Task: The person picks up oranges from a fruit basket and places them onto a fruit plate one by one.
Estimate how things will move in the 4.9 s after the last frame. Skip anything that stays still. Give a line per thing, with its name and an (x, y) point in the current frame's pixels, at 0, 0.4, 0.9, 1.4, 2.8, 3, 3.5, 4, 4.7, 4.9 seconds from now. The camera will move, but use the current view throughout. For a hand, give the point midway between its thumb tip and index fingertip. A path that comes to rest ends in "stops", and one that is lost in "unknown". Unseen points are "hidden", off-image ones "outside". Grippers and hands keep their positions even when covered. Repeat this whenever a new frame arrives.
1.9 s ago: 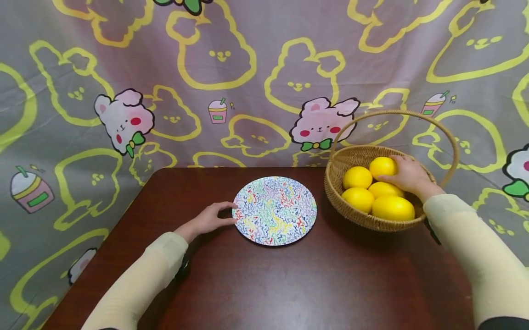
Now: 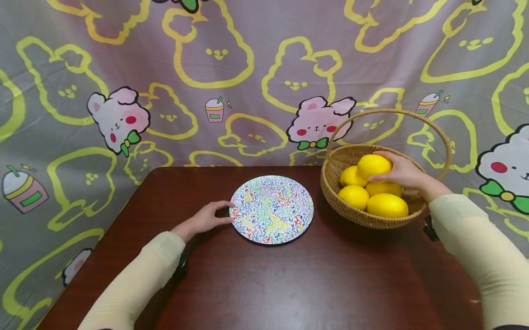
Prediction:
yellow-orange citrus fruit: (374, 168) (375, 168) (371, 164) (373, 163) (314, 173) (301, 177) (280, 181) (272, 181) (263, 177) (263, 180)
right hand: (373, 164) (372, 165) (369, 161) (370, 161) (310, 173) (297, 178) (276, 181) (268, 181) (261, 177) (260, 180)

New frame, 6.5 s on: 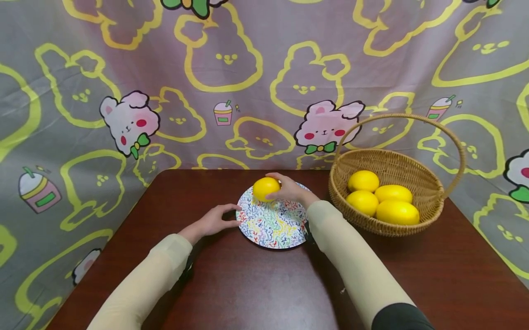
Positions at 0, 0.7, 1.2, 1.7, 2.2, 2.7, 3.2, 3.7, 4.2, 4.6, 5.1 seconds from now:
right hand: (265, 186) (262, 187) (262, 188) (261, 188) (264, 181) (268, 175) (270, 174) (293, 169) (323, 165) (344, 166) (358, 178)

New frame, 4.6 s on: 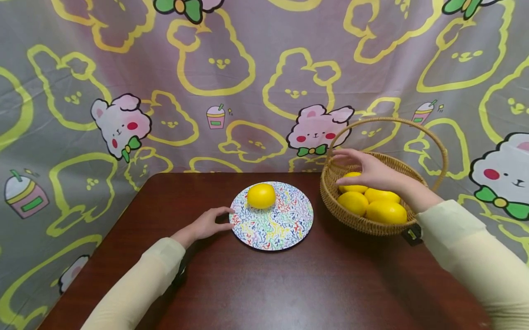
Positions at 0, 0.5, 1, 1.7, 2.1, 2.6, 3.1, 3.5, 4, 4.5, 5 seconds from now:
yellow-orange citrus fruit: (386, 214) (386, 214) (386, 214) (386, 214) (387, 212) (385, 216) (384, 214) (382, 209) (382, 206) (380, 201) (380, 195)
right hand: (335, 167) (348, 180) (360, 193) (377, 204) (377, 209) (375, 216) (375, 216) (373, 211) (373, 203) (371, 197) (372, 191)

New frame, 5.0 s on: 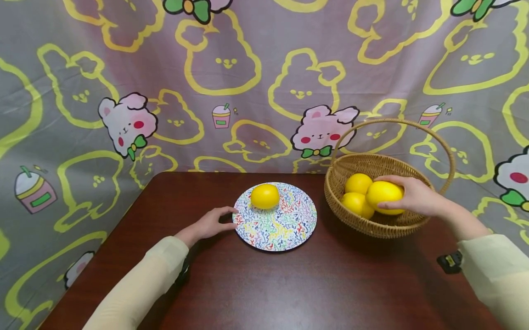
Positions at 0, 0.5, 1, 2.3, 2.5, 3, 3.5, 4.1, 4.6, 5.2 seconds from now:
yellow-orange citrus fruit: (385, 197) (375, 191) (365, 189) (314, 197) (307, 199) (298, 201) (294, 201) (293, 197) (292, 193) (290, 192)
right hand: (377, 194) (367, 188) (357, 187) (306, 196) (300, 199) (291, 200) (289, 199) (288, 196) (288, 193) (287, 191)

